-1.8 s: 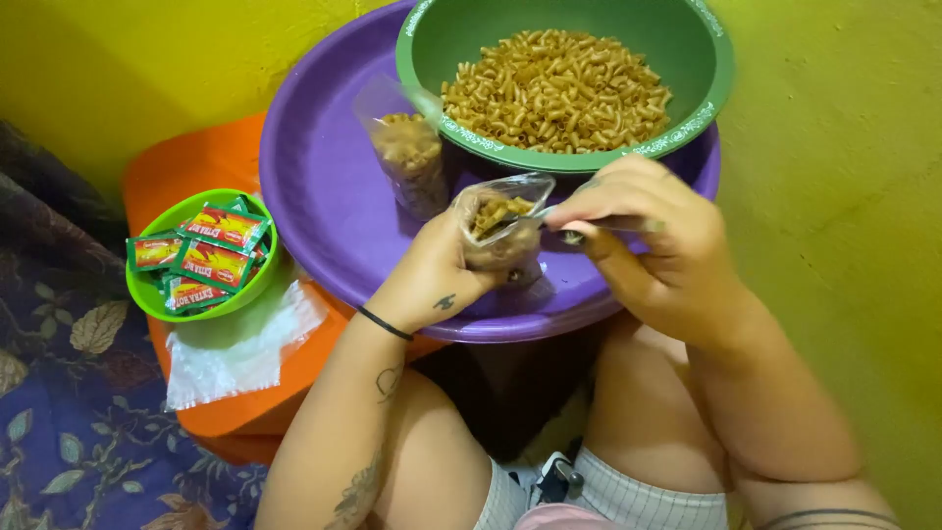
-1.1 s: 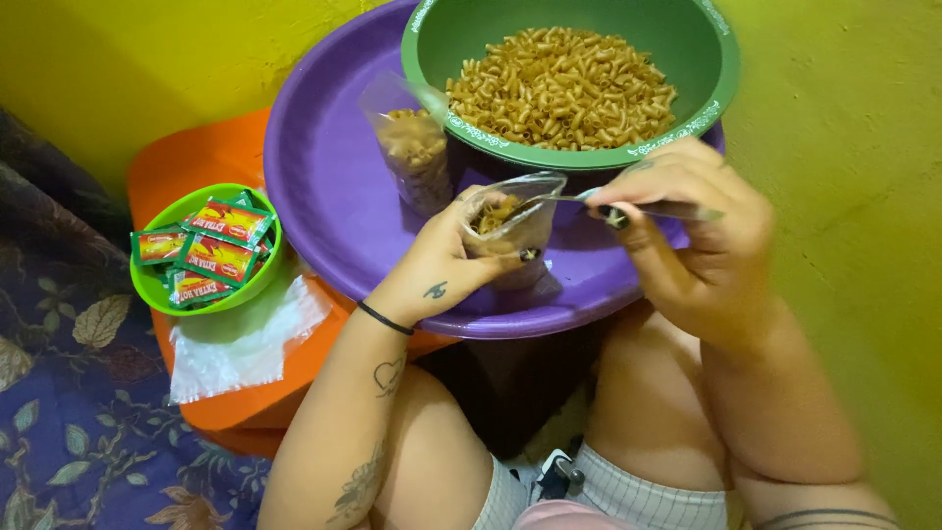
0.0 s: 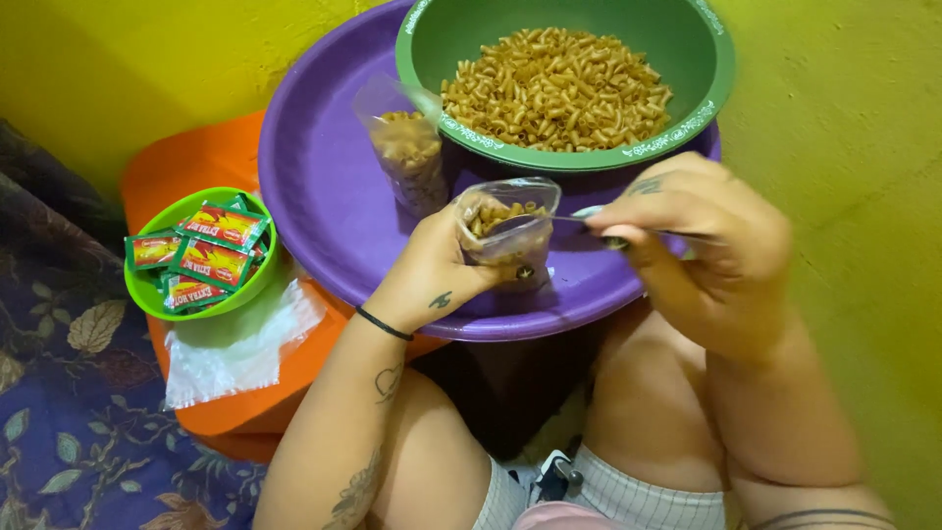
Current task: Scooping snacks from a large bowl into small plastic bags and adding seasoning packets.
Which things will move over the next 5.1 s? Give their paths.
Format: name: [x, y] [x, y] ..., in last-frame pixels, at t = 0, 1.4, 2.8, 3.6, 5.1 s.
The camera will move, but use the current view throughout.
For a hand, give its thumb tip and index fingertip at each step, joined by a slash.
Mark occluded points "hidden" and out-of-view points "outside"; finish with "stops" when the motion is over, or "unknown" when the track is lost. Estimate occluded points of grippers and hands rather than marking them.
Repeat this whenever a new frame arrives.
metal spoon: [586, 221] [630, 120] [613, 126] [556, 233] [599, 185]
left hand: [513, 276]/[517, 208] [507, 247]/[504, 236] [520, 282]/[450, 166] [504, 277]/[501, 192] [506, 276]/[492, 181]
right hand: [604, 231]/[600, 223] [671, 87]/[662, 96] [656, 104]/[660, 100] [551, 231]/[552, 229] [625, 192]/[625, 187]

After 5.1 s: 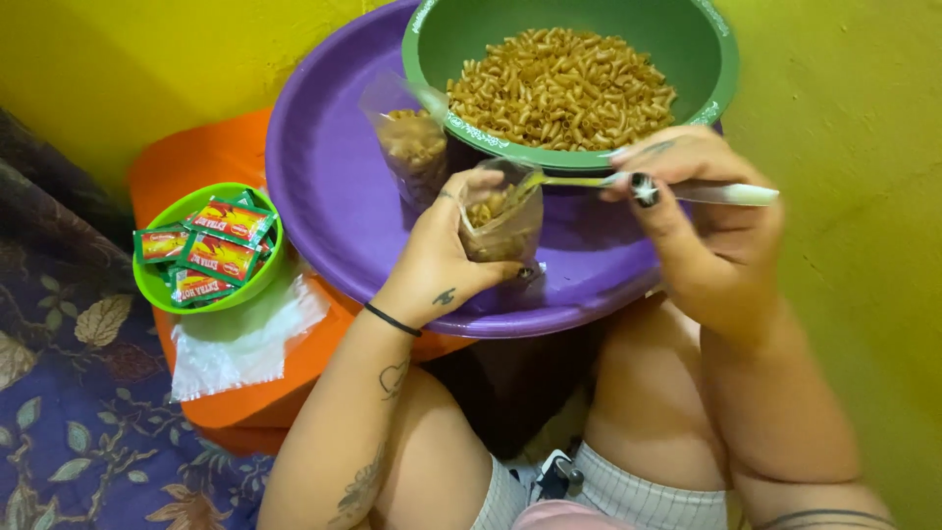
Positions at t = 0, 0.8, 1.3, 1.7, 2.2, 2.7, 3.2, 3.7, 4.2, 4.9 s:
metal spoon: [606, 183] [640, 111] [627, 123] [651, 107] [629, 176] [564, 223] [548, 248] [560, 232] [559, 230] [576, 216]
clear plastic bag filled with snacks: [503, 224] [507, 231] [506, 227] [513, 231] stops
left hand: [512, 274]/[498, 179] [520, 266]/[488, 167] [528, 277]/[456, 171] [516, 285]/[509, 202] [513, 286]/[511, 183] [530, 285]/[523, 191] [530, 307]/[518, 175] [522, 289]/[510, 174] [521, 275]/[511, 176] [525, 294]/[512, 175]
right hand: [632, 189]/[632, 185] [661, 98]/[661, 101] [664, 91]/[656, 102] [701, 68]/[690, 75] [637, 188]/[631, 179] [565, 209]/[575, 218] [546, 257]/[554, 253] [562, 234]/[555, 228] [588, 253]/[563, 236] [598, 230]/[584, 223]

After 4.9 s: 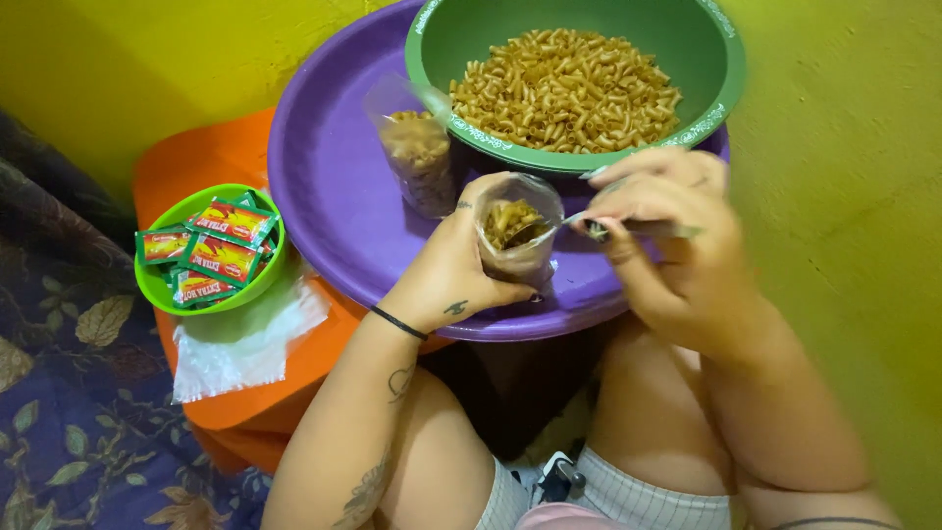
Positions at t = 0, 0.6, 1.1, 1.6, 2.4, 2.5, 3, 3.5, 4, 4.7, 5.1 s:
metal spoon: [577, 219] [579, 221] [646, 109] [641, 135] [649, 142] stops
clear plastic bag filled with snacks: [517, 237] [521, 238] [509, 229] [511, 233] [513, 250] [512, 255] [447, 243] [446, 253] [403, 229] [389, 202] [390, 201]
left hand: [525, 297]/[513, 178] [520, 281]/[490, 168] [529, 285]/[498, 177] [516, 272]/[502, 191] [493, 216]/[496, 180] [507, 223]/[518, 191] [392, 235]/[391, 238] [393, 243]/[400, 210] [338, 181]/[313, 128] [327, 126]/[326, 92] [338, 123]/[349, 108]
right hand: [599, 234]/[585, 227] [599, 228]/[588, 227] [661, 109]/[675, 103] [648, 176]/[647, 136] [561, 242]/[555, 232] [562, 248]/[555, 234] [483, 250]/[479, 243] [477, 242]/[466, 235] [444, 211]/[436, 204] [430, 197]/[416, 189] [441, 197]/[419, 171]

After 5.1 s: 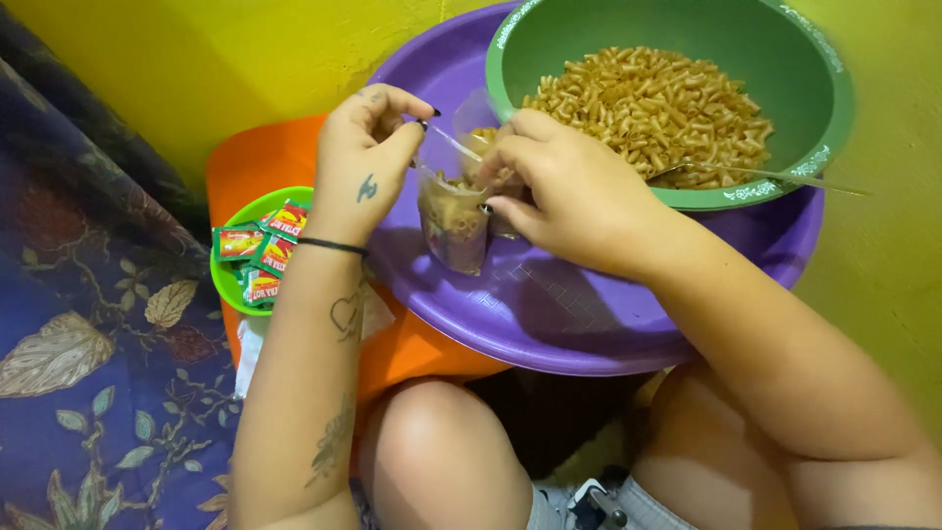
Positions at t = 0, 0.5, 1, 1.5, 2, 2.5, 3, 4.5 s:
clear plastic bag filled with snacks: [453, 209] [443, 210] [449, 211] [437, 209] [432, 196] stops
small clear plastic bag: hidden hidden hidden hidden hidden hidden [370, 294] [565, 275]
left hand: [415, 131]/[426, 117] [452, 252]/[399, 156] [471, 254]/[416, 172] [412, 279]/[379, 226] [389, 333]/[363, 310] [377, 328]/[360, 307] [382, 283]/[359, 255] [563, 260]/[560, 238]
right hand: [509, 209]/[490, 182] [486, 196]/[485, 189] [482, 221]/[476, 173] [463, 253]/[436, 207] [474, 349]/[458, 333] [503, 334]/[484, 323] [502, 343]/[478, 331] [601, 271]/[614, 273]

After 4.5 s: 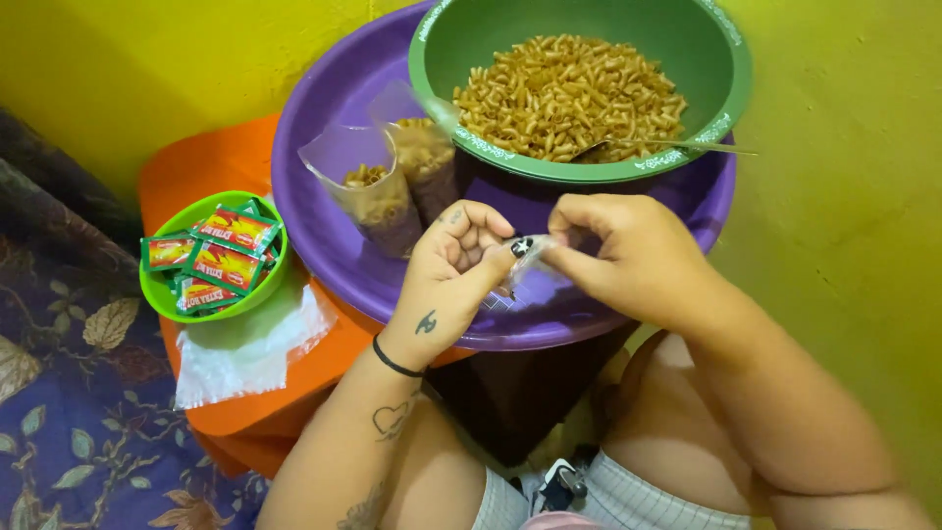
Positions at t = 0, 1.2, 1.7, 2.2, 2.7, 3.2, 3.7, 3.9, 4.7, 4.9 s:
small clear plastic bag: [518, 265] [529, 232] [532, 245] [546, 244] [525, 236] [521, 243] [529, 244] [531, 241] [518, 250] [518, 247]
left hand: [515, 250]/[511, 227] [517, 242]/[498, 203] [512, 259]/[492, 250] [517, 277]/[507, 245] [497, 244]/[482, 205] [508, 256]/[478, 224] [515, 265]/[507, 246] [514, 263]/[524, 240] [492, 261]/[522, 217] [492, 256]/[516, 207]
right hand: [554, 257]/[566, 259] [564, 210]/[571, 205] [566, 224]/[582, 193] [572, 225]/[584, 203] [573, 208]/[564, 193] [563, 220]/[557, 189] [566, 240]/[525, 219] [554, 225]/[540, 212] [554, 256]/[561, 252] [550, 264]/[541, 248]

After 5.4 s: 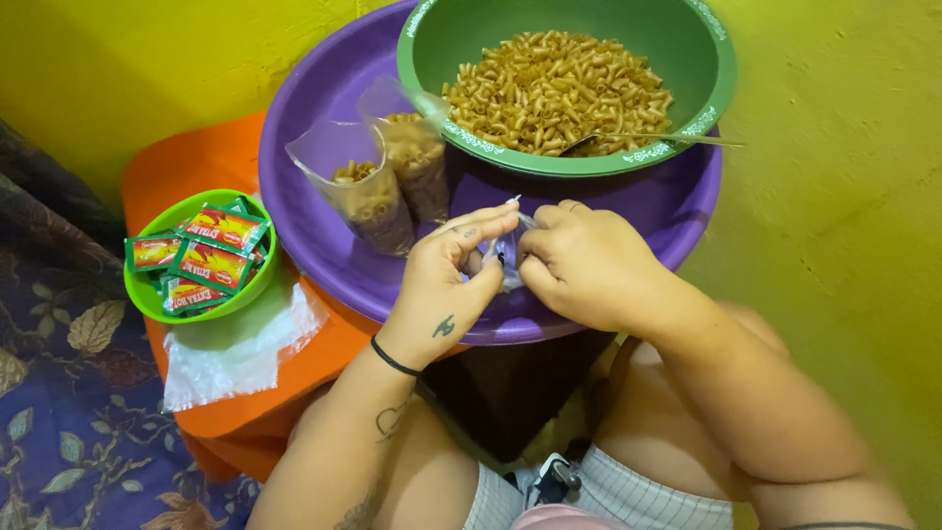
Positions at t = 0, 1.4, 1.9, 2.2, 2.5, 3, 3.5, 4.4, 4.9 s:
metal spoon: [645, 137] [647, 142] [645, 116] [634, 119] [637, 113] [640, 101] [634, 131] stops
left hand: [490, 264]/[516, 216] [484, 251]/[497, 204] [488, 255]/[502, 211] [488, 257]/[502, 212] [487, 255]/[499, 210] [484, 252]/[496, 206] [476, 247]/[484, 194] [477, 252]/[488, 198] [480, 253]/[489, 205]
right hand: [532, 261]/[538, 265] [683, 166]/[677, 126] [675, 100]/[675, 105] [689, 76]/[683, 78] [705, 69]/[705, 64] [687, 94]/[687, 71] [586, 253]/[604, 244] [571, 259]/[582, 250] [535, 263]/[507, 245]

